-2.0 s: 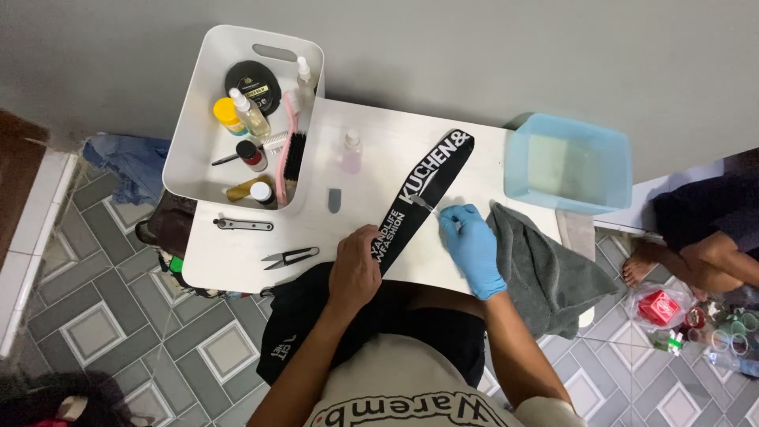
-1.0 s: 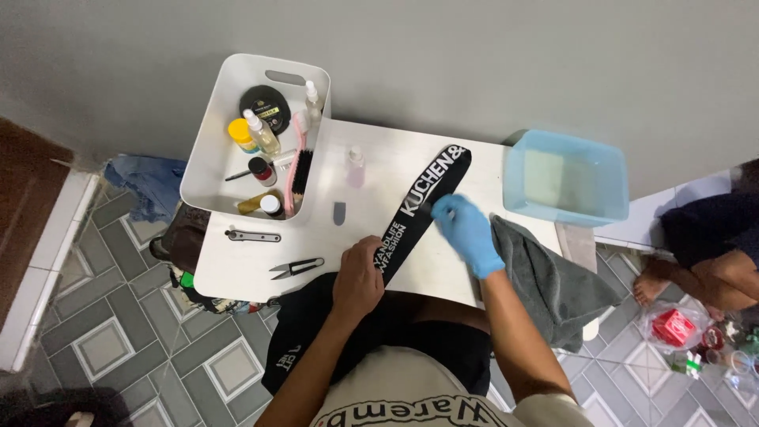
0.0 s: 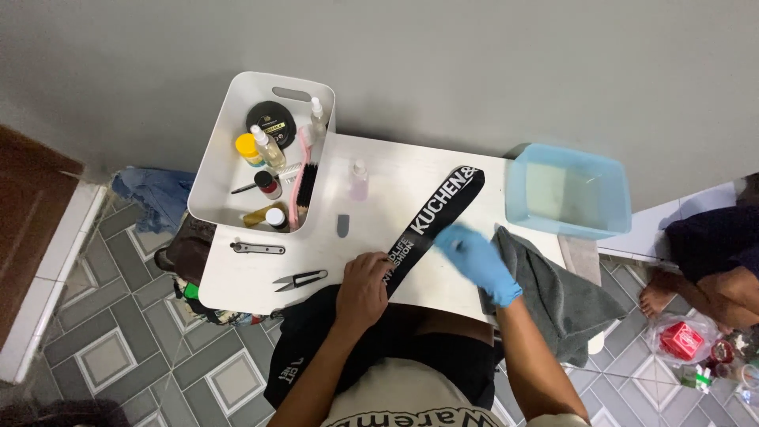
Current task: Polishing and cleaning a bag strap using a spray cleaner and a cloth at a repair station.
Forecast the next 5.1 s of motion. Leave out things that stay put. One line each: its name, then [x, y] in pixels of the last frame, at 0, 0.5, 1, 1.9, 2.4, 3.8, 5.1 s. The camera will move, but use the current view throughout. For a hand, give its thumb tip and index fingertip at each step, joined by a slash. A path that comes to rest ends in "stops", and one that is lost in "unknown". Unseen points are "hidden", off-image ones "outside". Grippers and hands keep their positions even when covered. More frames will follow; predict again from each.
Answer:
white toothbrush: [435, 241] [457, 222] [454, 232] [448, 252] hidden [441, 260] [443, 255]
right hand: [450, 236]/[448, 233] [454, 239]/[453, 235] [445, 252]/[440, 245] [447, 270]/[446, 266] [438, 281]/[435, 279] [439, 280]/[438, 278] [444, 269]/[446, 270]

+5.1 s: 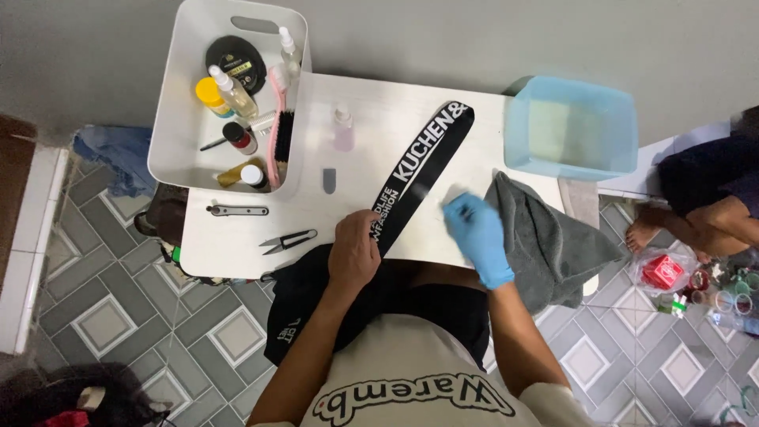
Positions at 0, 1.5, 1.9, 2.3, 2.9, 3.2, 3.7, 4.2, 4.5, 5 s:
black bag strap with white lettering: [414, 176] [418, 177] [414, 173] [416, 170] [423, 167] [424, 168] [418, 172] [422, 174] [421, 174] [449, 148]
white toothbrush: [442, 205] [442, 189] stops
small spray bottle with pinkish liquid: [343, 129] [343, 129] [343, 129] [343, 129] [343, 129] [343, 129] [340, 114] [349, 112] [375, 115] [433, 175]
left hand: [365, 238]/[380, 216] [372, 232]/[376, 253] [372, 228]/[372, 251] [381, 219]/[380, 239] [408, 210]/[393, 227] [411, 211]/[394, 227] [373, 129]/[331, 97] [362, 132]/[348, 110] [379, 126]/[363, 106] [447, 184]/[430, 137]
right hand: [443, 219]/[445, 220] [369, 277]/[385, 277] [366, 272]/[387, 273] [371, 260]/[390, 262] [382, 247]/[389, 251] [385, 246]/[389, 249] [383, 239]/[379, 236] stops

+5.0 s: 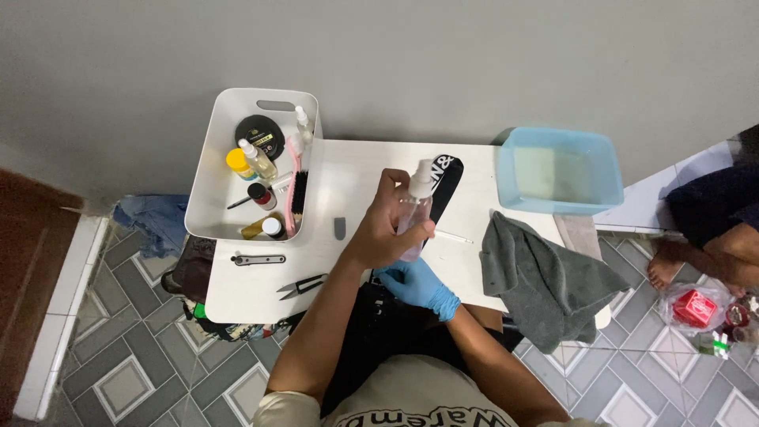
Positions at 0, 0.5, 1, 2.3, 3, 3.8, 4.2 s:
black bag strap with white lettering: [441, 196] [415, 219] [414, 227] [412, 233] [419, 236] stops
white toothbrush: [444, 234] [444, 234] [444, 234] [443, 226] [455, 217] [438, 255] [440, 240]
small spray bottle with pinkish liquid: [415, 213] [386, 214] [395, 221] [377, 257] [381, 276] [374, 272] [373, 266]
left hand: [430, 222]/[413, 184] [393, 221]/[395, 182] [389, 232]/[399, 205] [386, 264]/[381, 232] [393, 278]/[388, 249] [387, 273]/[381, 246] [385, 268]/[377, 240]
right hand: [384, 277]/[380, 276] [385, 280]/[381, 279] [446, 249]/[445, 232] [444, 241]/[439, 238] [452, 237]/[446, 232] [442, 266]/[434, 259] [441, 256]/[437, 251]

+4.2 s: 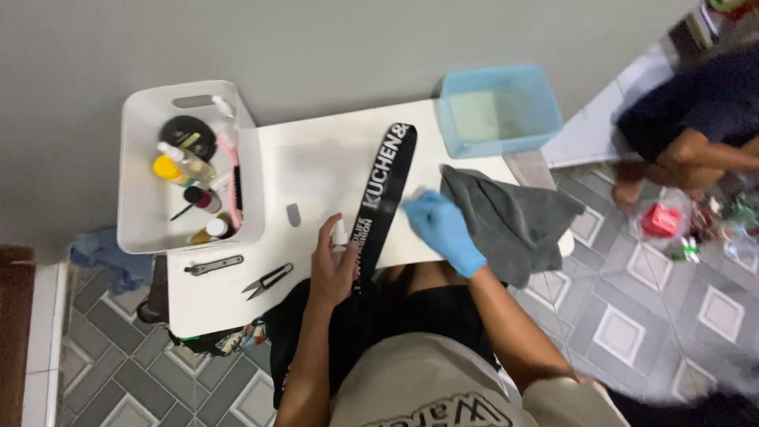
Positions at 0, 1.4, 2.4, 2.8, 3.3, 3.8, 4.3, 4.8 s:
white toothbrush: [403, 204] [429, 191] [422, 208] [412, 253] [443, 209] [441, 203] [415, 257] [439, 213]
right hand: [408, 220]/[402, 216] [425, 212]/[418, 208] [432, 227]/[429, 224] [438, 243]/[435, 237] [451, 225]/[447, 220] [447, 220]/[444, 214] [436, 247]/[430, 242] [451, 237]/[445, 232]

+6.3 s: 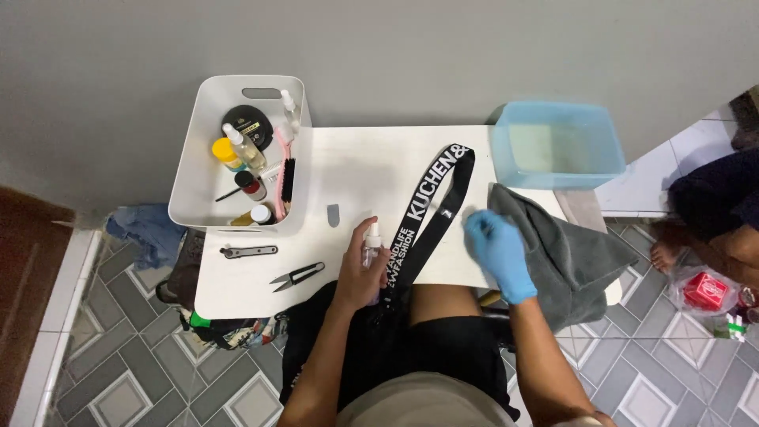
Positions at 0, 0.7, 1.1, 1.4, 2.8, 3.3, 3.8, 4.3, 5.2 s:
white toothbrush: [466, 222] [452, 235] [428, 258] [440, 253] [444, 265] [464, 229] [450, 256] [452, 257] [461, 248]
left hand: [388, 248]/[377, 219] [387, 251]/[376, 222] [388, 251]/[377, 222] [388, 253]/[378, 224] [387, 257]/[391, 225] [392, 258]/[393, 224] [392, 260]/[395, 226] [387, 263]/[388, 227] [381, 259]/[375, 224]
right hand: [464, 237]/[459, 234] [459, 240]/[456, 239] [454, 241]/[451, 241] [457, 244]/[455, 244] [465, 267]/[460, 257] [471, 255]/[461, 244] [466, 265]/[455, 254] [467, 268]/[457, 257] [475, 262]/[465, 253]

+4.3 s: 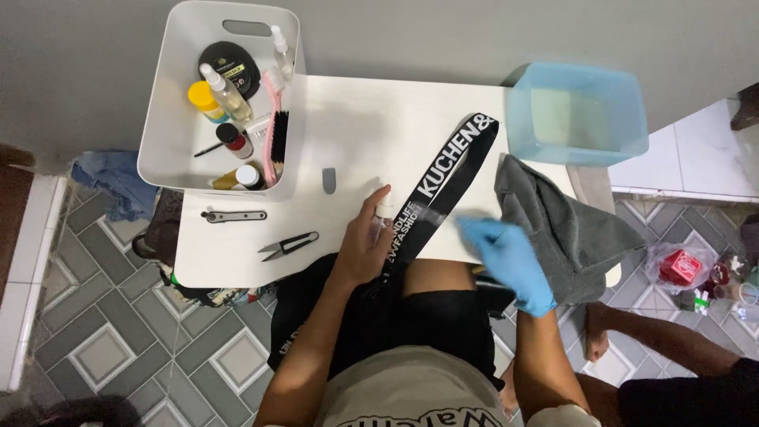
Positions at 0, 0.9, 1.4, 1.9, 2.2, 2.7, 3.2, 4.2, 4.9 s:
white toothbrush: [455, 223] [465, 214] [487, 209] [460, 247] [465, 243] [473, 227] [489, 207] [465, 218] [433, 245]
left hand: [386, 228]/[389, 188] [380, 223]/[374, 184] [383, 225]/[377, 186] stops
right hand: [470, 236]/[460, 224] [479, 230]/[469, 219] [490, 243]/[481, 231] [489, 252]/[479, 240] [491, 253]/[483, 240] [494, 245]/[487, 233] [496, 235]/[489, 225] [471, 228]/[463, 219] [464, 238]/[454, 228]

